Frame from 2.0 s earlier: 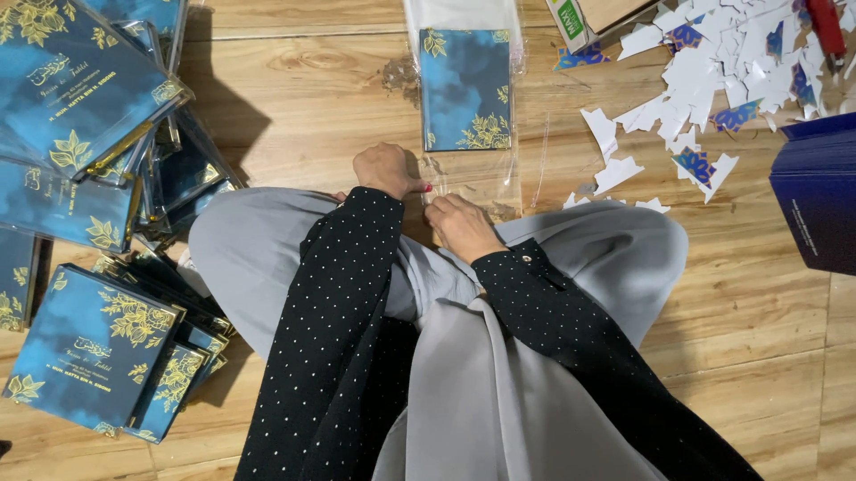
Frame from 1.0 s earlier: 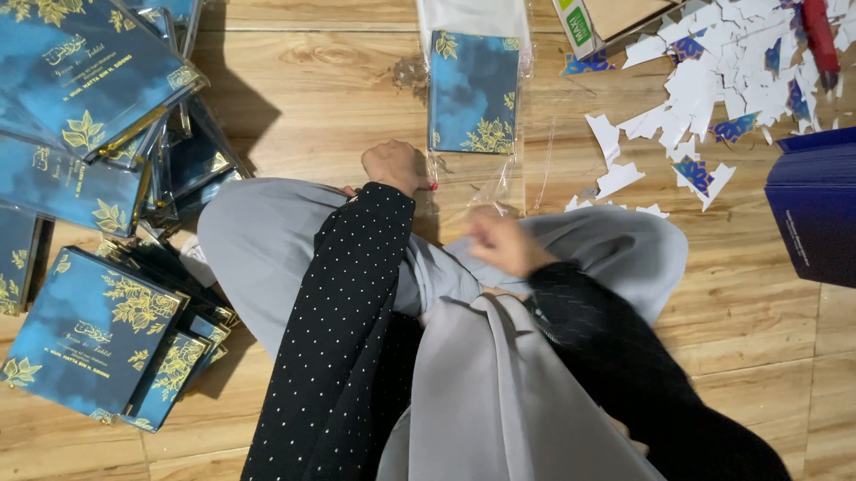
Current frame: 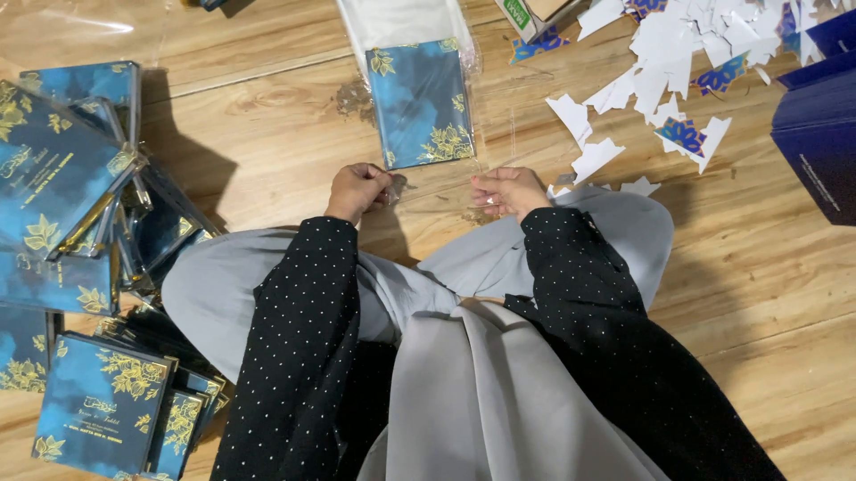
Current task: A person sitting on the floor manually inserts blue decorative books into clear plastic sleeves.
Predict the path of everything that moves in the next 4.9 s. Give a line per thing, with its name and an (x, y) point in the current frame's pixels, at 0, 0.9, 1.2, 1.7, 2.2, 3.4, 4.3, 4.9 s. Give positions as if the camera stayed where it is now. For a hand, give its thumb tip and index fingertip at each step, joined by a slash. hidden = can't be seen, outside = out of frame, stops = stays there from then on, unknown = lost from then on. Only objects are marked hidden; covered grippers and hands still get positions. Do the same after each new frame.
blue and gold book in clear sleeve: (420, 103) (421, 108) (422, 108) (421, 98) (471, 209) (456, 214) (459, 214) (467, 236)
left hand: (392, 183)/(388, 184) (407, 220)/(397, 181) (369, 185)/(381, 158) (392, 180)/(397, 148) (436, 171)/(438, 165) (399, 173)/(396, 174) (403, 166)/(401, 178) (411, 216)/(409, 228)
right hand: (472, 183)/(476, 183) (487, 167)/(493, 164) (485, 167)/(484, 172) (476, 153)/(478, 131) (554, 149)/(549, 132) (507, 142)/(511, 152) (510, 141)/(511, 155) (517, 191)/(526, 201)

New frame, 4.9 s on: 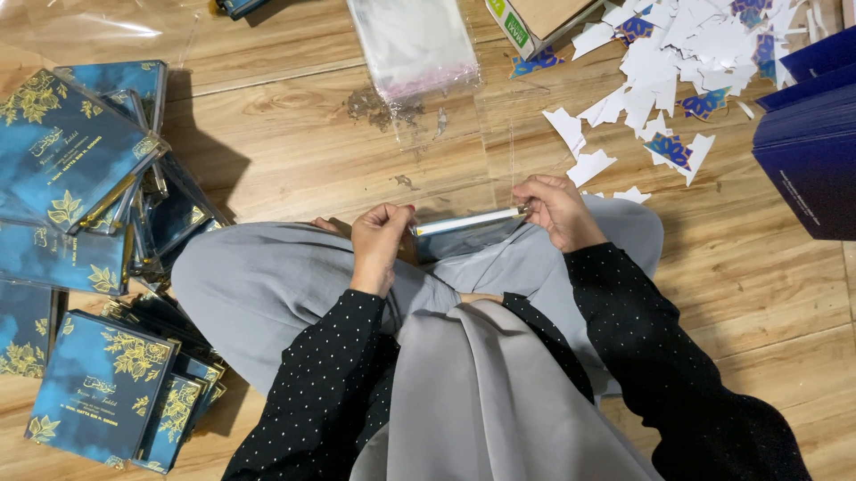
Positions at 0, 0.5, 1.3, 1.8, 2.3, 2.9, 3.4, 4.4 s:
blue and gold book in clear sleeve: (465, 234) (468, 234) (450, 212) (452, 213) (451, 213) (407, 165) outside outside
left hand: (413, 211)/(411, 222) (415, 224)/(413, 233) (398, 228)/(406, 230) (402, 236)/(390, 184) (419, 237)/(415, 231) (358, 159)/(359, 158) outside outside
right hand: (513, 190)/(522, 199) (516, 208)/(516, 210) (507, 182)/(493, 188) (483, 217)/(489, 182) (482, 219)/(488, 212) (515, 165)/(495, 184) (496, 176)/(486, 186) (457, 110)/(446, 105)

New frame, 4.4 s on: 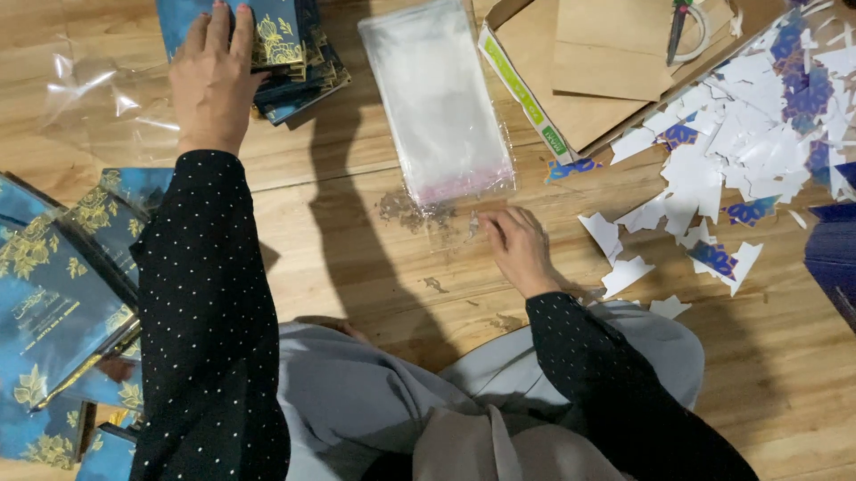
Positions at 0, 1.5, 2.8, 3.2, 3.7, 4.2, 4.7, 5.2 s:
blue and gold book with tassel: (234, 29) (475, 303) (475, 303) (475, 303) (475, 303) (465, 303) (475, 311) (474, 313)
clear plastic sleeve: (441, 127) (449, 225) (336, 212) (347, 229) (369, 218) (319, 230) (314, 247) (314, 247)
left hand: (263, 76)/(242, 7) (356, 245)/(424, 229) (350, 244)/(347, 227) (331, 248)/(301, 259) (414, 268)/(407, 264) (357, 259)/(354, 248) (427, 281)/(417, 254) (449, 287)/(441, 263)
right hand: (491, 225)/(480, 218) (443, 364)/(436, 348) (462, 293)/(472, 271) (418, 264)/(421, 267) (420, 263)/(417, 259) (445, 271)/(490, 224) (510, 275)/(519, 270) (497, 288)/(527, 254)

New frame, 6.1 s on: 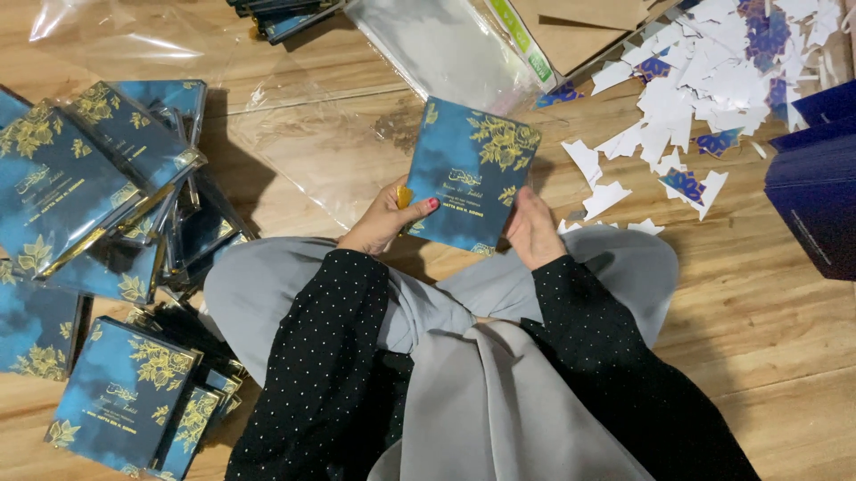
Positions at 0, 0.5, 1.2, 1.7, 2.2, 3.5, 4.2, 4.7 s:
blue and gold book with tassel: (469, 175) (503, 166) (488, 184) (486, 191) (496, 181) (479, 167) (476, 188) (478, 185)
left hand: (445, 204)/(442, 178) (418, 174)/(441, 198) (445, 211)/(440, 208) (435, 210)/(440, 210) (412, 168)/(406, 189) (406, 168)/(384, 138) (416, 185)/(424, 183) (423, 179)/(433, 176)
right hand: (523, 179)/(505, 174) (526, 194)/(533, 183) (508, 195)/(510, 188) (510, 201)/(512, 190) (511, 209)/(520, 205) (510, 193)/(508, 178) (493, 218)/(469, 191) (485, 230)/(478, 199)

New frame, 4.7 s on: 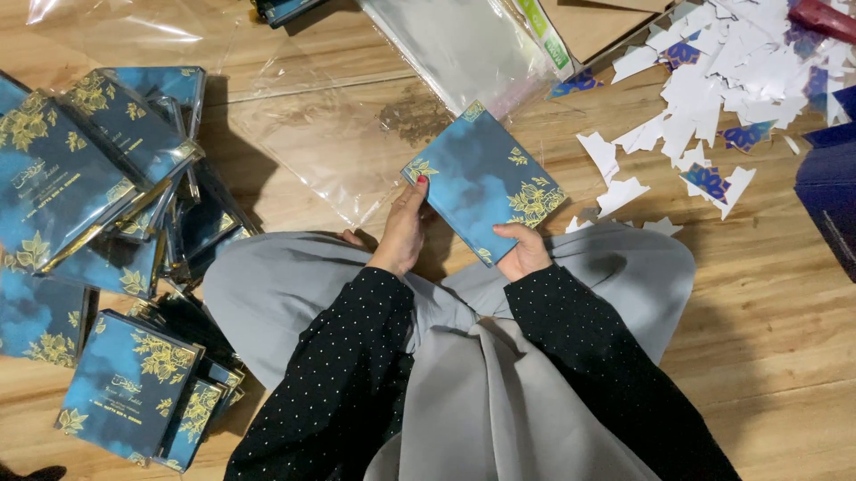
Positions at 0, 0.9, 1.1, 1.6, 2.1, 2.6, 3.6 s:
blue and gold book with tassel: (483, 183) (478, 164) (478, 165) (478, 171) (489, 172) (484, 179) (479, 200)
clear plastic sleeve: (314, 140) (314, 140) (314, 140) (314, 140) (314, 140) (313, 131) (339, 190)
left hand: (426, 174)/(437, 170) (397, 194)/(387, 114) (395, 151)/(415, 127) (449, 189)/(444, 161) (430, 154)/(427, 137) (366, 183)/(358, 172) (422, 210)/(415, 210)
right hand: (491, 227)/(484, 193) (490, 212)/(488, 181) (491, 215)/(487, 182) (484, 196)/(524, 189) (493, 185)/(521, 173) (495, 195)/(509, 175) (472, 211)/(546, 157)

